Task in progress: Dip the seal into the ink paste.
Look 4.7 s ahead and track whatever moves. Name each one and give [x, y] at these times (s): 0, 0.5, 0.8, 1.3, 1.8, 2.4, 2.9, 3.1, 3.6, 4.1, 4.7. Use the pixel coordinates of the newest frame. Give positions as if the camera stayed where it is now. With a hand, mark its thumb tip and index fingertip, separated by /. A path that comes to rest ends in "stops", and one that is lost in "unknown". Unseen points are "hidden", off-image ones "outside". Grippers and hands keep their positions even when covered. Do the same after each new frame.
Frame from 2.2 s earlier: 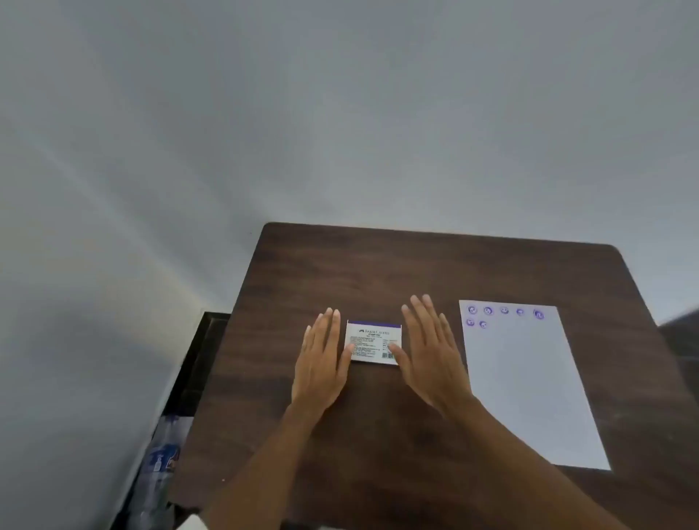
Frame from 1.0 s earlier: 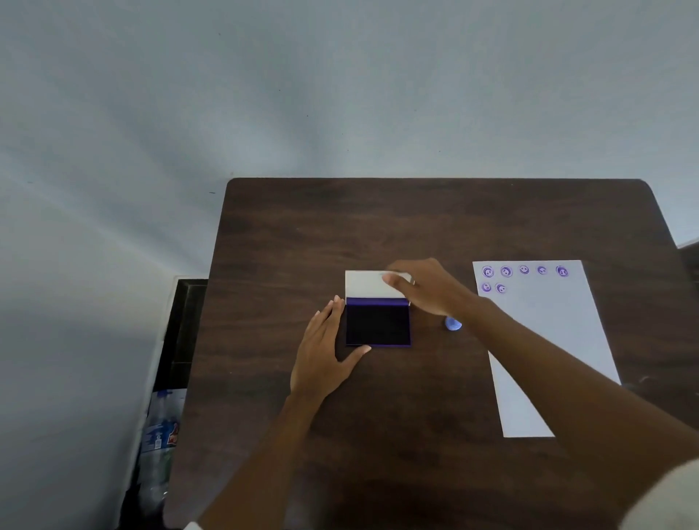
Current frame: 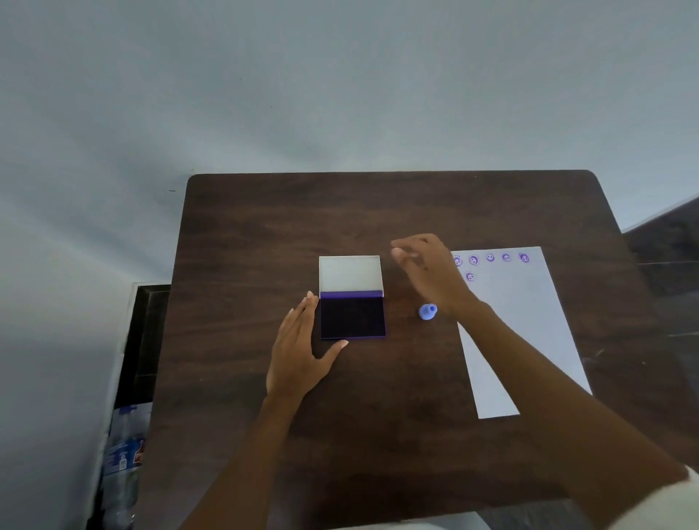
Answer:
small blue seal stamp: [429, 310] [431, 312] [438, 312] [446, 303] [455, 298] [404, 306] [354, 313] [350, 315] [349, 316] [352, 315] [354, 313]
left hand: [345, 340]/[313, 295] [412, 331]/[401, 305] [438, 321]/[420, 302] [438, 309]/[426, 303] [434, 309]/[410, 282] [336, 328]/[300, 296] [347, 339]/[316, 307] stops
right hand: [398, 250]/[394, 244] [425, 312]/[424, 312] [431, 312]/[434, 309] [443, 303]/[443, 297] [452, 297]/[449, 289] [404, 303]/[400, 297] [359, 326]/[352, 310] [359, 334]/[349, 312] [357, 333]/[347, 309] [361, 331]/[350, 310] [356, 327]/[349, 306]

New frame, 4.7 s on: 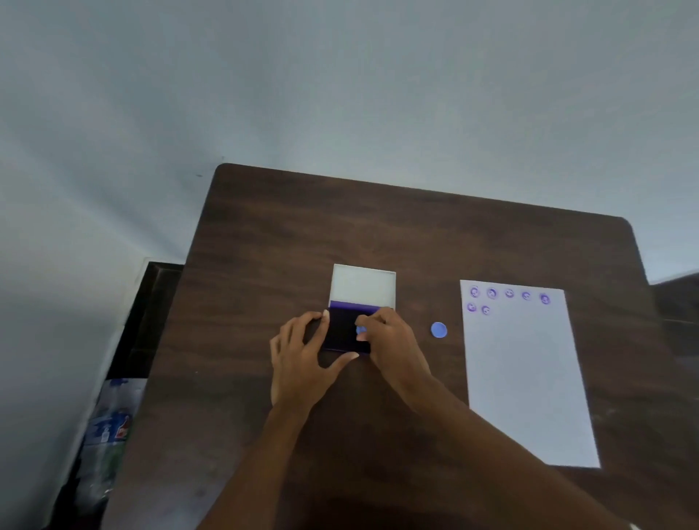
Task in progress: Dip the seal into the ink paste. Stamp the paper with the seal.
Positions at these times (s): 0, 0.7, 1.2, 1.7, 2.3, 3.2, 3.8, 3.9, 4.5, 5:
small blue seal stamp: [362, 329] [524, 312] [505, 309] [498, 309] [494, 309] [524, 302] [507, 306] [505, 307] [495, 309] [549, 289]
left hand: [351, 352]/[323, 316] [484, 381]/[478, 354] stops
right hand: [361, 343]/[357, 321] [526, 311]/[524, 308] [508, 312]/[505, 305] [500, 317]/[499, 303] [502, 323]/[497, 307] [528, 300]/[523, 296] [506, 310]/[508, 301] [504, 312]/[507, 302] [500, 320]/[497, 305] [546, 292]/[544, 286]

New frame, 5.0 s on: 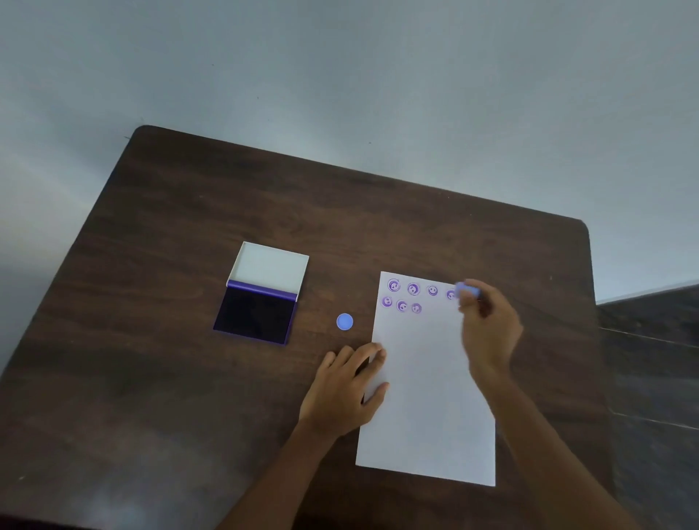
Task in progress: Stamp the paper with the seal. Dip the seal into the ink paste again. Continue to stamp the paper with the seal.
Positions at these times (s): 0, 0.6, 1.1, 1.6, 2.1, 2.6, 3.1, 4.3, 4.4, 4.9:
small blue seal stamp: [466, 290] [448, 355] [262, 315] [252, 313] [272, 313] [436, 306] [422, 305] [444, 302] [459, 308] [361, 327]
left hand: [386, 384]/[383, 355] [328, 392]/[332, 361] [267, 345]/[215, 295] [264, 343]/[222, 303] [266, 343]/[214, 295] [381, 375]/[382, 343] [386, 386]/[383, 349] [385, 385]/[383, 348] [385, 382]/[384, 348] [344, 345]/[323, 310]
right hand: [463, 293]/[462, 286] [448, 352]/[446, 348] [261, 322]/[266, 308] [259, 334]/[249, 308] [271, 316]/[273, 310] [434, 310]/[439, 299] [418, 314]/[422, 302] [442, 307]/[442, 297] [456, 308]/[457, 300] [362, 328]/[366, 319]

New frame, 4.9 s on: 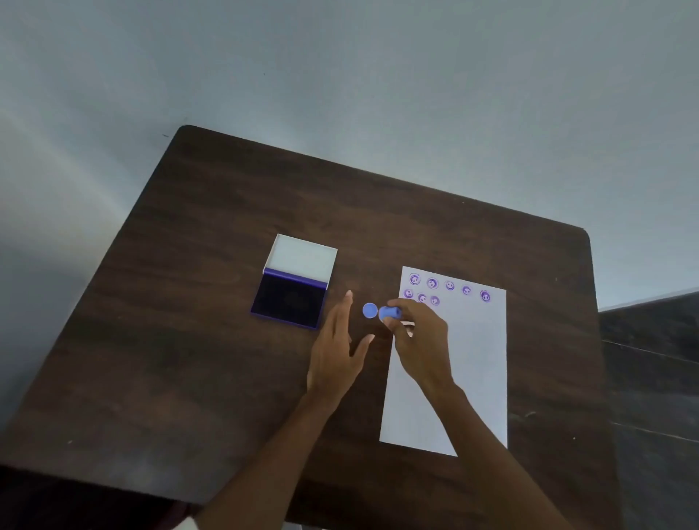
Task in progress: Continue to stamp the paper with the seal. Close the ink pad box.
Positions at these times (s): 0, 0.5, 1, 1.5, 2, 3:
purple ink pad box with white lid: [295, 281] [295, 281] [295, 281] [295, 281] [294, 277] [291, 295]
small blue seal stamp: [390, 313] [376, 309] [373, 312] hidden hidden [372, 309]
left hand: [372, 330]/[352, 299] [374, 332]/[355, 299] [376, 334]/[357, 301] [267, 266]/[275, 256] [261, 246]/[263, 241] [255, 312]/[262, 289]
right hand: [390, 314]/[393, 307] [371, 323]/[379, 310] [370, 335]/[374, 316] [349, 268]/[353, 256] [324, 256]/[341, 249] [314, 322]/[315, 319]

